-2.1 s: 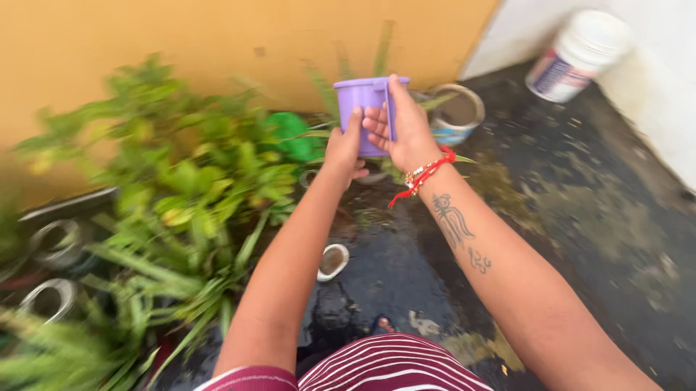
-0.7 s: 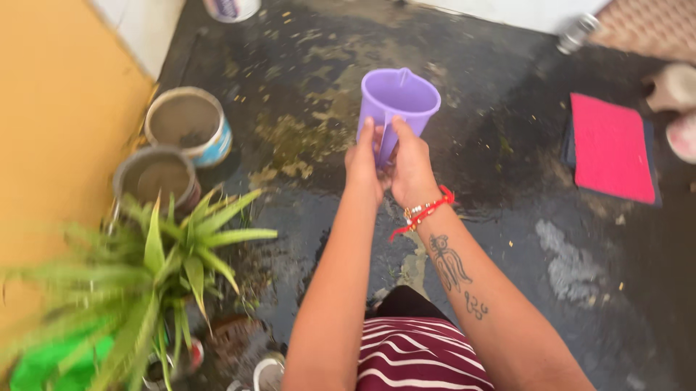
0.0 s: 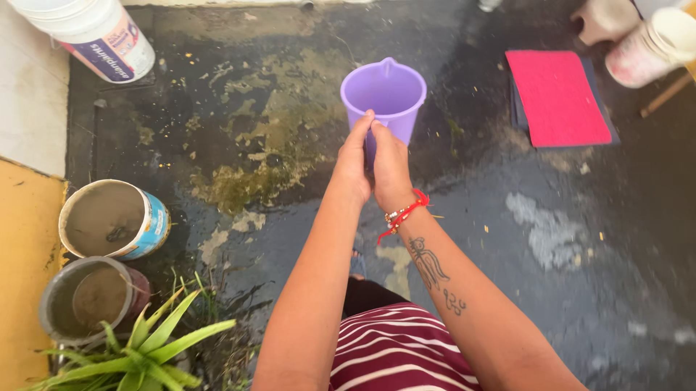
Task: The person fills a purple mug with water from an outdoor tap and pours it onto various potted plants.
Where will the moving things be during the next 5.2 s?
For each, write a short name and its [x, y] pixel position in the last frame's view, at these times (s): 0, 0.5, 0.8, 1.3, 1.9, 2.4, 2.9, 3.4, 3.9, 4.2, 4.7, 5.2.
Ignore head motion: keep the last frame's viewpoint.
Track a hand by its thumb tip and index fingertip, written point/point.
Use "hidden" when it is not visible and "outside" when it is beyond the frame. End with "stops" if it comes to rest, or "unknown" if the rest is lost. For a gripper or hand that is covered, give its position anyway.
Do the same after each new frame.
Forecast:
purple plastic mug: [383, 106] [380, 42] outside outside outside [179, 71] [162, 259] outside outside outside outside outside
left hand: [367, 113]/[381, 123] [373, 54]/[368, 74] outside/[353, 15] outside outside [169, 84]/[178, 115] [178, 300]/[166, 277] outside/[189, 389] outside outside outside outside
right hand: [378, 124]/[362, 132] [387, 52]/[366, 77] outside/[353, 15] outside outside [196, 67]/[212, 99] [195, 260]/[202, 267] outside outside outside outside outside

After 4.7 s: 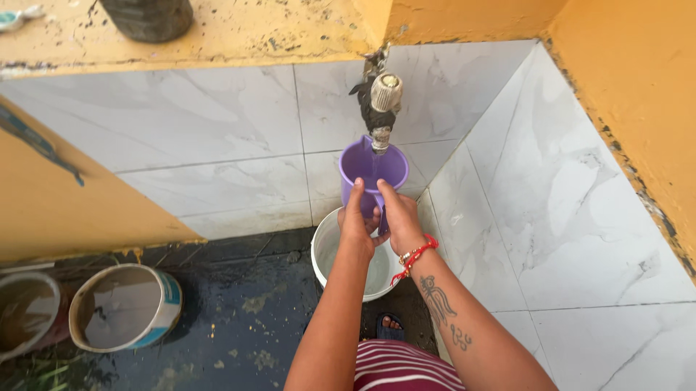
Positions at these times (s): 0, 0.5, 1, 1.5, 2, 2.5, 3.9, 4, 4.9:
purple plastic mug: [373, 179] [369, 176] [356, 178] [353, 175] [349, 177] [341, 180] [334, 188] [333, 190] [332, 174]
left hand: [357, 181]/[363, 199] [354, 178]/[365, 192] [339, 180]/[353, 194] [333, 177]/[350, 190] [328, 179]/[347, 196] [319, 183]/[339, 197] [310, 191]/[330, 202] [308, 190]/[334, 199] [304, 176]/[327, 185]
right hand: [382, 181]/[376, 196] [378, 181]/[373, 194] [365, 181]/[363, 199] [362, 177]/[359, 192] [359, 179]/[356, 193] [349, 183]/[348, 198] [345, 191]/[342, 206] [341, 189]/[338, 200] [344, 169]/[343, 185]

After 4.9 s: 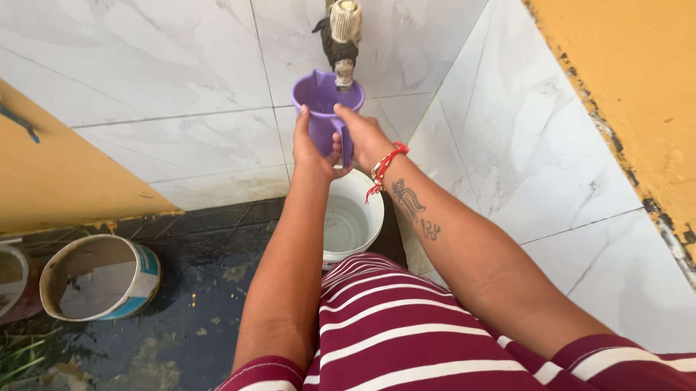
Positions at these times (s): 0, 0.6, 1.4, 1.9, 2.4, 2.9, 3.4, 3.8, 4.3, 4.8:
purple plastic mug: [327, 112] [318, 111] [323, 118] [326, 114] [324, 115] [321, 116] [325, 117] [326, 113] [331, 115] [364, 126]
left hand: [301, 107]/[322, 126] [290, 104]/[319, 123] [295, 108]/[319, 127] [296, 104]/[326, 122] [300, 105]/[330, 127] [310, 111]/[321, 130] [319, 121]/[325, 132] [322, 116]/[328, 129] [328, 121]/[331, 132] [356, 135]/[348, 147]
right hand: [338, 106]/[337, 125] [327, 105]/[328, 123] [333, 110]/[332, 127] [337, 105]/[334, 124] [334, 113]/[331, 128] [331, 118]/[330, 130] [335, 121]/[334, 132] [337, 117]/[336, 129] [338, 113]/[337, 132] [375, 128]/[375, 137]

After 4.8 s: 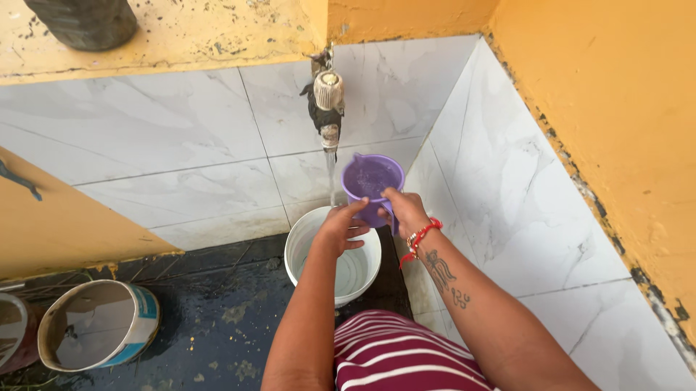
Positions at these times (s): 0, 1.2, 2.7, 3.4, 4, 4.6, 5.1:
purple plastic mug: [372, 189] [401, 172] [266, 225] [238, 249] [185, 248] [89, 216] outside
left hand: [363, 200]/[354, 207] [338, 128]/[332, 117] [220, 240]/[222, 232] [215, 276]/[211, 285] [158, 259]/[168, 270] [44, 223]/[92, 235] outside
right hand: [384, 192]/[383, 201] [412, 174]/[409, 181] [278, 221]/[283, 229] [250, 242]/[256, 252] [197, 229]/[208, 244] [100, 191]/[116, 213] outside

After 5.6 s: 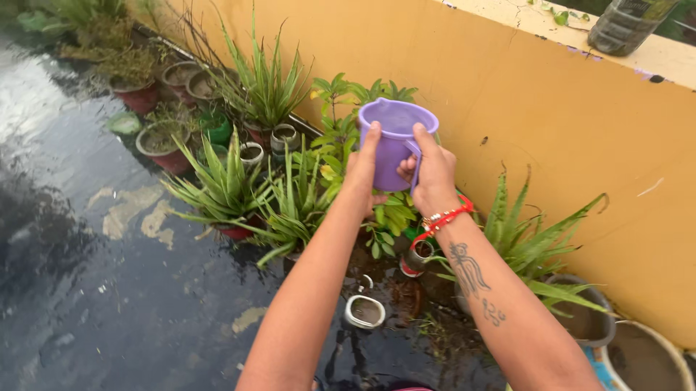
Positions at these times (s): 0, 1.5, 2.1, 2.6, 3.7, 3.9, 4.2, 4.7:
purple plastic mug: [396, 142] [460, 139] [452, 135] stops
left hand: [374, 124]/[381, 148] [450, 107]/[449, 142] [444, 105]/[447, 142] stops
right hand: [422, 126]/[416, 150] [488, 126]/[476, 143] [487, 116]/[471, 131] stops

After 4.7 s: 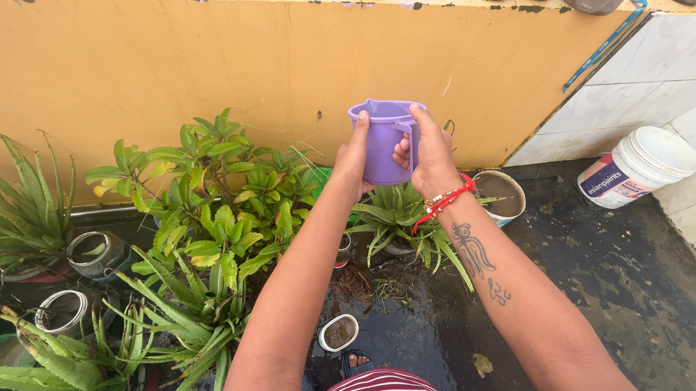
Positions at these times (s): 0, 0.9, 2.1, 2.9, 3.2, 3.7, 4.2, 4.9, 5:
left hand: [362, 113]/[379, 141] [358, 112]/[376, 140] [355, 114]/[370, 143] [352, 116]/[368, 144] [354, 115]/[366, 146] [354, 116]/[364, 147] stops

